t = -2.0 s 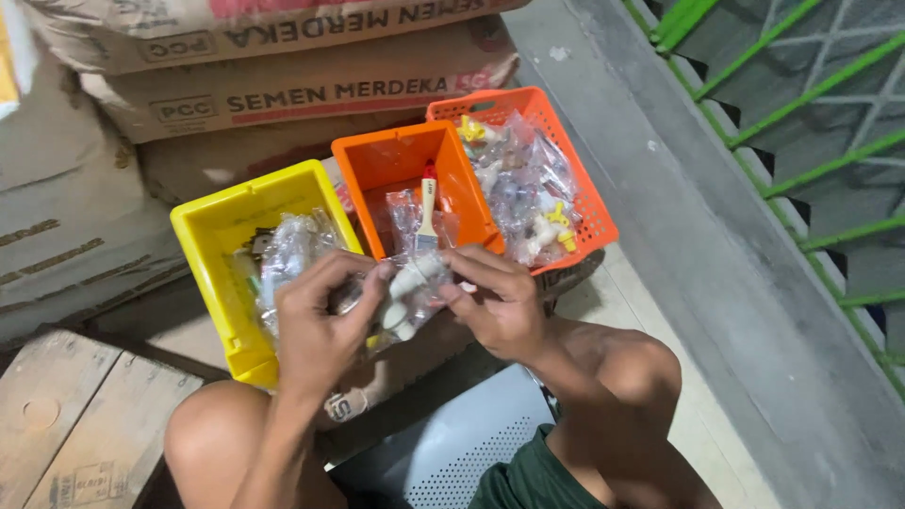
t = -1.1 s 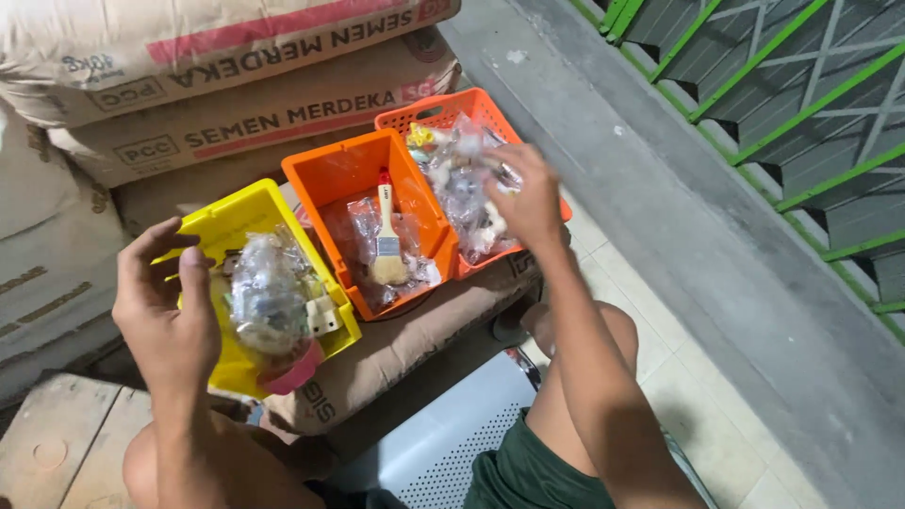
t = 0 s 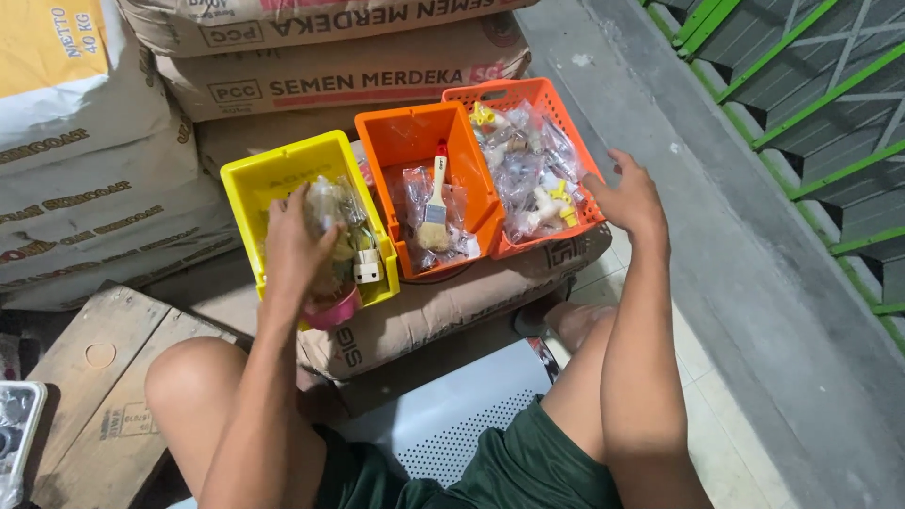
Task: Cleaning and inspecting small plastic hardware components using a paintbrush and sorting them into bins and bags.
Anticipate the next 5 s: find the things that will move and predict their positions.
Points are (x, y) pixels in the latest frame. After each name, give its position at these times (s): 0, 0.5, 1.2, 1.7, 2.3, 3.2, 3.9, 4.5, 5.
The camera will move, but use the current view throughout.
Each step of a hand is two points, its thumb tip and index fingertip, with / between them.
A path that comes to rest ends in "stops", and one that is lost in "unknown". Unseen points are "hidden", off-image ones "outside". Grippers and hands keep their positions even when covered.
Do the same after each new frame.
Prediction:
grey threaded fitting in clear bag: (325, 212) (304, 137) (495, 126) (497, 127) (493, 122) (505, 124) (497, 124) stops
clear bag of metal nails: (321, 262) (321, 262) (333, 254) (324, 246) (324, 259) (324, 259) (328, 260) (329, 249) (330, 245)
left hand: (343, 228)/(306, 185) (324, 149)/(279, 97) (344, 279)/(325, 214) (328, 280)/(339, 244) (303, 228)/(310, 197) (323, 224)/(311, 207) (342, 283)/(326, 248) (335, 263)/(319, 227) (342, 258)/(315, 217)
right hand: (584, 178)/(611, 156) (531, 168)/(521, 133) (515, 152)/(516, 136) (522, 153)/(521, 142) (512, 150)/(519, 134) (525, 154)/(529, 132) (518, 153)/(521, 132) stops

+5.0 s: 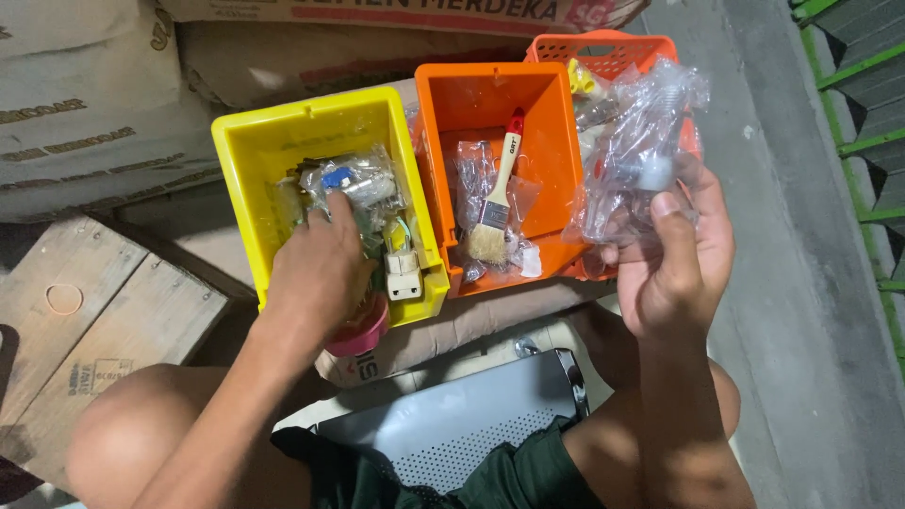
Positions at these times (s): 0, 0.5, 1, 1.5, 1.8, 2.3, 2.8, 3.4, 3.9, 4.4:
grey threaded fitting in clear bag: (641, 151) (647, 151) (649, 151) (640, 153) (630, 153) (636, 154) (640, 156) (644, 158) (658, 160) (674, 155)
bagged metal valve with blue handle: (352, 181) (352, 181) (352, 181) (352, 181) (359, 181) (362, 183) (356, 212) (359, 226) (364, 229) (394, 247)
left hand: (370, 260)/(340, 199) (350, 242)/(346, 210) (356, 300)/(349, 243) (370, 272)/(353, 242) (350, 210)/(348, 187) (374, 208)/(358, 173) (373, 219)/(351, 164) (349, 197)/(342, 163) (390, 362)/(369, 305) (770, 394)/(751, 297)
right hand: (660, 200)/(668, 162) (666, 199)/(675, 159) (666, 198)/(670, 161) (661, 198)/(668, 160) (652, 197)/(661, 158) (656, 200)/(667, 161) (663, 204)/(669, 164) (665, 204)/(673, 165) (679, 205)/(686, 167) (693, 200)/(702, 157)

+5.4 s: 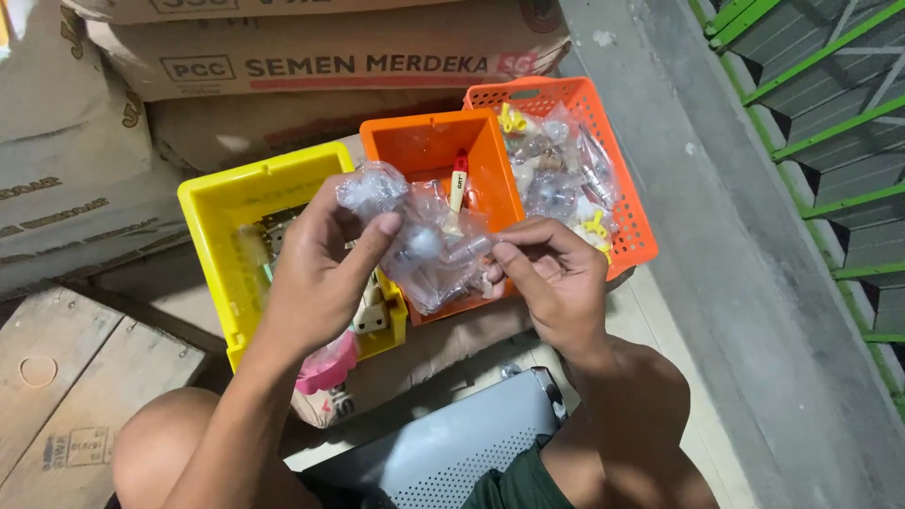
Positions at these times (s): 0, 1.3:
left hand: (395, 219)/(395, 205) (318, 172)/(345, 160)
right hand: (501, 250)/(499, 242) (464, 293)/(451, 247)

